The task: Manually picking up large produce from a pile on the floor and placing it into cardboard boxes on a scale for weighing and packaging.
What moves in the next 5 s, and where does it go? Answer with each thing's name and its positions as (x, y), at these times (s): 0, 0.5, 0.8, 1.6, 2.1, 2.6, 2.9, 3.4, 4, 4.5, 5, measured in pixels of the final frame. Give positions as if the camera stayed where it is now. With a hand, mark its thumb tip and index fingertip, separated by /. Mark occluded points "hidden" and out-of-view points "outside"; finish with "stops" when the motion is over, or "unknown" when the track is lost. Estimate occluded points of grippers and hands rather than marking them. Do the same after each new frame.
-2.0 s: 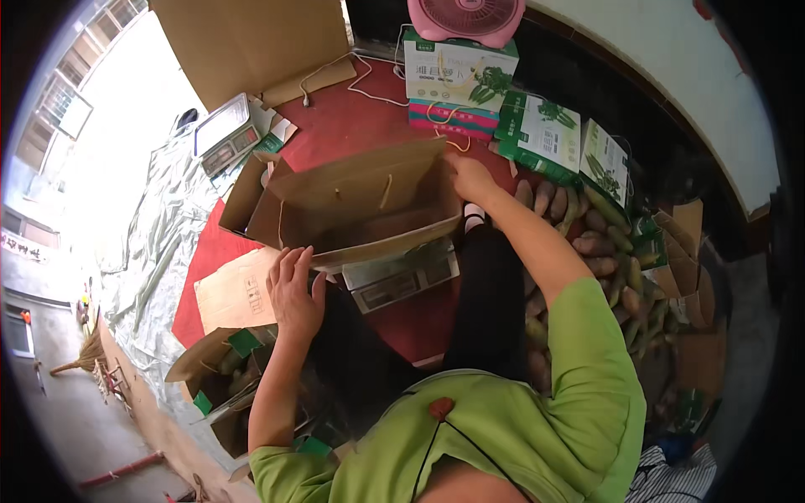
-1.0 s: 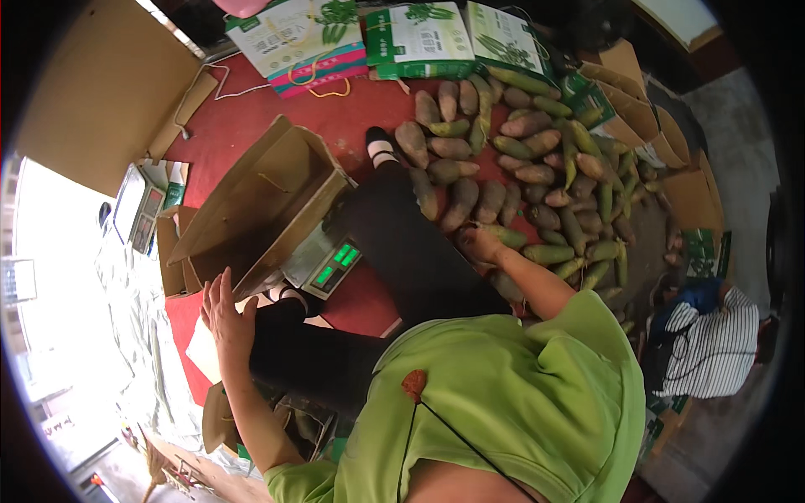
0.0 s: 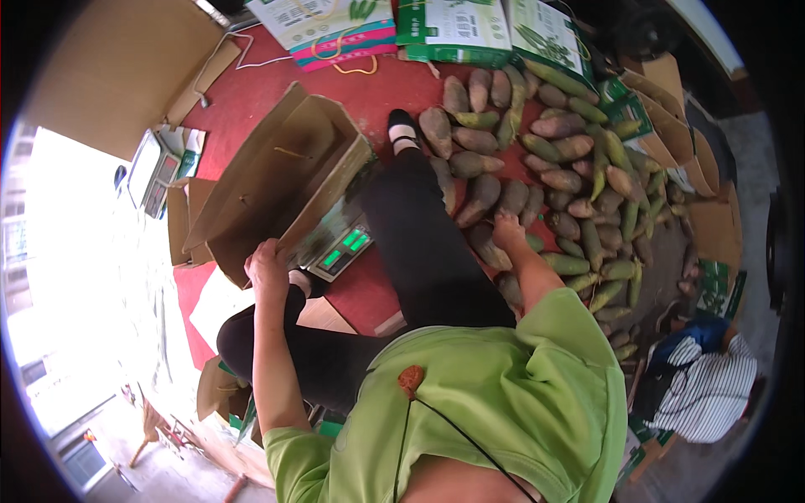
green-brown radish with long root: hidden hidden hidden (389, 111) (287, 123) hidden hidden hidden hidden hidden hidden
long green radish: (528, 240) (528, 240) (528, 240) (528, 240) (528, 240) (528, 240) (528, 240) (528, 240) (528, 240) (528, 240) (553, 234)
left hand: (281, 251)/(279, 245) (281, 251)/(280, 244) (281, 248)/(282, 244) (279, 252)/(284, 245) (285, 250)/(284, 247) (285, 253)/(283, 247) (282, 251)/(279, 246) (276, 251)/(273, 244) (272, 251)/(264, 244) (263, 252)/(251, 238) (264, 253)/(255, 242)
right hand: (497, 229)/(496, 214) (496, 235)/(498, 227) (513, 222)/(517, 219) (418, 76)/(408, 76) (276, 68)/(274, 80) (284, 151)/(292, 146) (285, 176)/(287, 166) (521, 184)/(523, 178) (512, 258)/(531, 260) (506, 255)/(523, 263) (495, 238)/(493, 245)

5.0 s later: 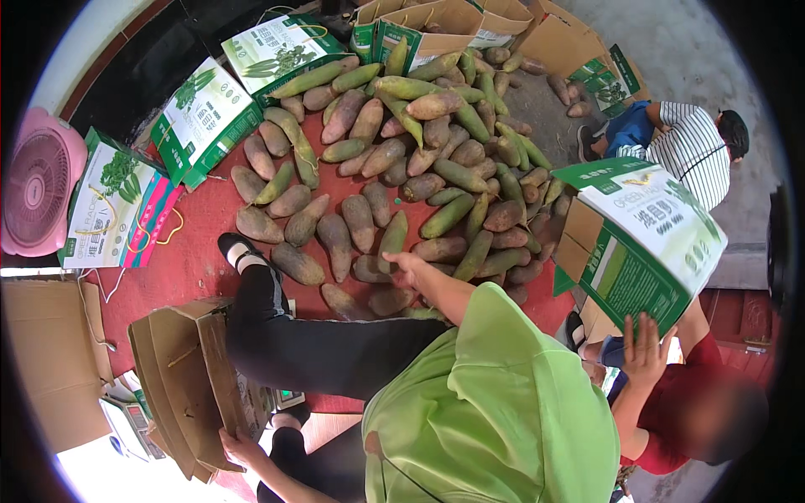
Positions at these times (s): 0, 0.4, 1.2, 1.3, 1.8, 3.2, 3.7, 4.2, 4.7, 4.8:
long green radish: (392, 239) (338, 241) (179, 420) (189, 417) hidden hidden hidden hidden hidden hidden
plump brown radish: hidden (462, 199) (462, 199) (462, 199) (462, 199) (444, 193) (442, 210) (240, 262) (173, 419) (193, 426)
left hand: (236, 431)/(224, 429) (237, 427)/(226, 426) (241, 420)/(237, 419) (238, 421)/(234, 422) (237, 424)/(230, 425) (235, 435)/(218, 432) (243, 429)/(234, 425) stops
right hand: (381, 254)/(386, 259) (356, 275)/(358, 259) (187, 355)/(177, 358) (184, 375)/(181, 370) (276, 267)/(266, 256) (448, 219)/(469, 204) (447, 217)/(449, 219) (317, 241)/(309, 205) (202, 403)/(169, 382) (206, 415)/(175, 396)

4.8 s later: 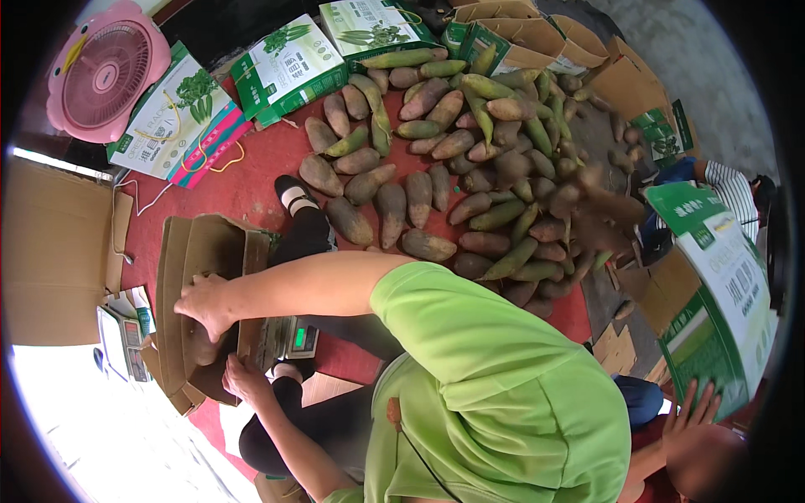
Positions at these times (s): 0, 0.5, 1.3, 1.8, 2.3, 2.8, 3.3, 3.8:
reddish-brown radish: hidden (472, 219) (472, 219) (472, 219) (472, 219) (464, 221) (401, 194) (197, 277)
right hand: (218, 337)/(190, 310) (317, 220)/(311, 208) (486, 234)/(493, 223) (482, 233)/(496, 217) (469, 243)/(488, 223) (466, 241)/(489, 224) (420, 212)/(420, 183) (235, 268)/(199, 238)

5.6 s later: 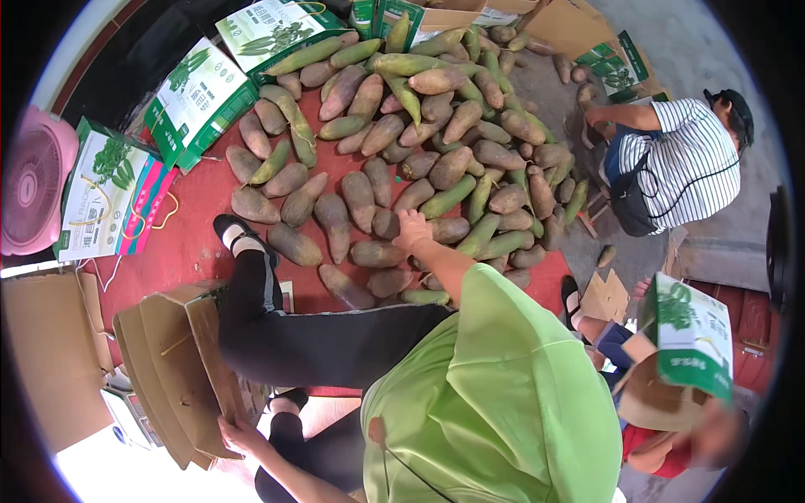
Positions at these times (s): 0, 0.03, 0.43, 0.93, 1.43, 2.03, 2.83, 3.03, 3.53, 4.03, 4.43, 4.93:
purplish-brown radish: (390, 226) (390, 226) (389, 225) (375, 221) (162, 302) (188, 342) (209, 370) stops
bright green radish: hidden hidden hidden hidden hidden (394, 175) (394, 175) (394, 175) (398, 173) (399, 169) (371, 184) (165, 343)
left hand: (235, 416)/(225, 417) (234, 416)/(225, 417) (235, 419)/(220, 416) (242, 412)/(238, 411) (245, 416)/(244, 411) (238, 411)/(233, 408) (239, 415)/(231, 413) (238, 416)/(228, 414) (238, 413)/(231, 414) (241, 409)/(237, 411) stops
right hand: (397, 243)/(401, 215) (396, 244)/(400, 215) (392, 242)/(395, 209) (383, 233)/(384, 198) (190, 323)/(136, 284) (197, 430)/(174, 425) (396, 260)/(393, 250) (405, 235)/(403, 228) (413, 220)/(416, 216) (417, 201)/(424, 198) (373, 164)/(374, 172) (127, 326)/(134, 325)

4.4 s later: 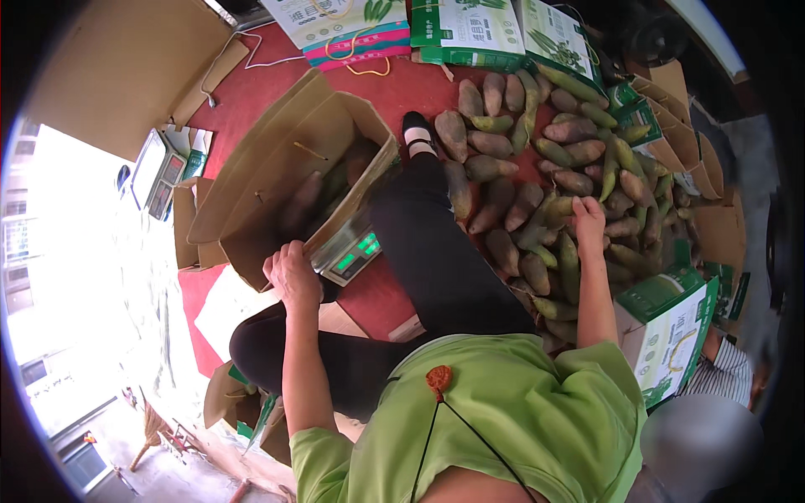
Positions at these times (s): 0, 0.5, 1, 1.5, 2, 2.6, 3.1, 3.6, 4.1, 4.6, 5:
bright green radish: (562, 207) (370, 133) (336, 175) stops
left hand: (302, 253)/(301, 250) (301, 252)/(305, 247) (302, 250)/(300, 245) (298, 252)/(293, 246) (295, 256)/(293, 248) (301, 254)/(300, 245) (301, 253)/(300, 244) (302, 251)/(298, 244) (307, 250)/(293, 235) stops
right hand: (576, 197)/(571, 203) (424, 83)/(411, 91) (464, 180)/(464, 174) (494, 271)/(494, 267) (506, 260)/(505, 257) (513, 258)/(513, 254) (506, 263)/(507, 259) (507, 262)/(506, 257) (511, 261)/(510, 256) (512, 261)/(512, 256) (513, 255)/(513, 251)

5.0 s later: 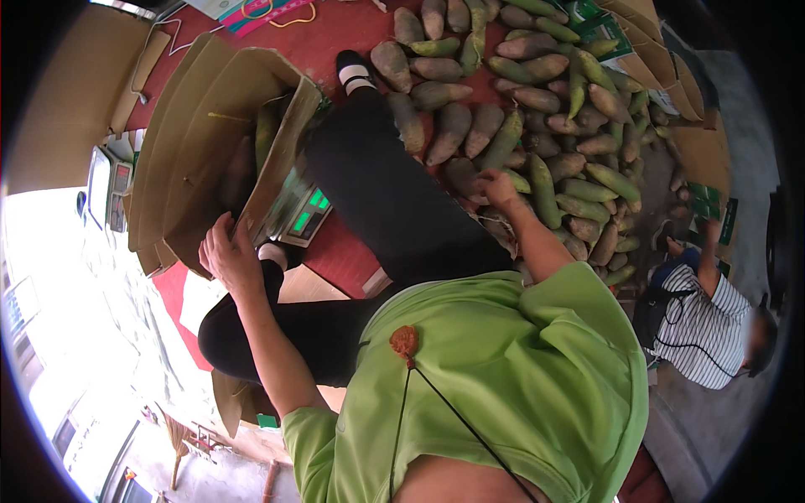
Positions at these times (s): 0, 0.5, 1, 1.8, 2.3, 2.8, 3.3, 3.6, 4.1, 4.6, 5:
tapered dark green radish: (502, 141) (502, 141) (503, 141) (512, 137) (497, 113) (428, 43) (233, 95) (224, 191) (245, 174) stops
left hand: (240, 222)/(226, 215) (234, 223)/(225, 216) (228, 226)/(223, 220) (235, 223)/(226, 217) (231, 222)/(223, 218) (225, 228)/(218, 226) (208, 242)/(202, 239) (197, 256)/(192, 252) (198, 250)/(195, 247) (201, 245)/(199, 238) (202, 246)/(199, 240)
right hand: (478, 183)/(477, 179) (497, 161)/(500, 161) (496, 156)/(515, 153) (498, 149)/(519, 147) (489, 134)/(499, 128) (432, 77)/(438, 47) (275, 92)/(224, 65) (234, 158)/(200, 165) (409, 85)/(411, 71) (470, 174)/(478, 175) (455, 194)/(459, 190)

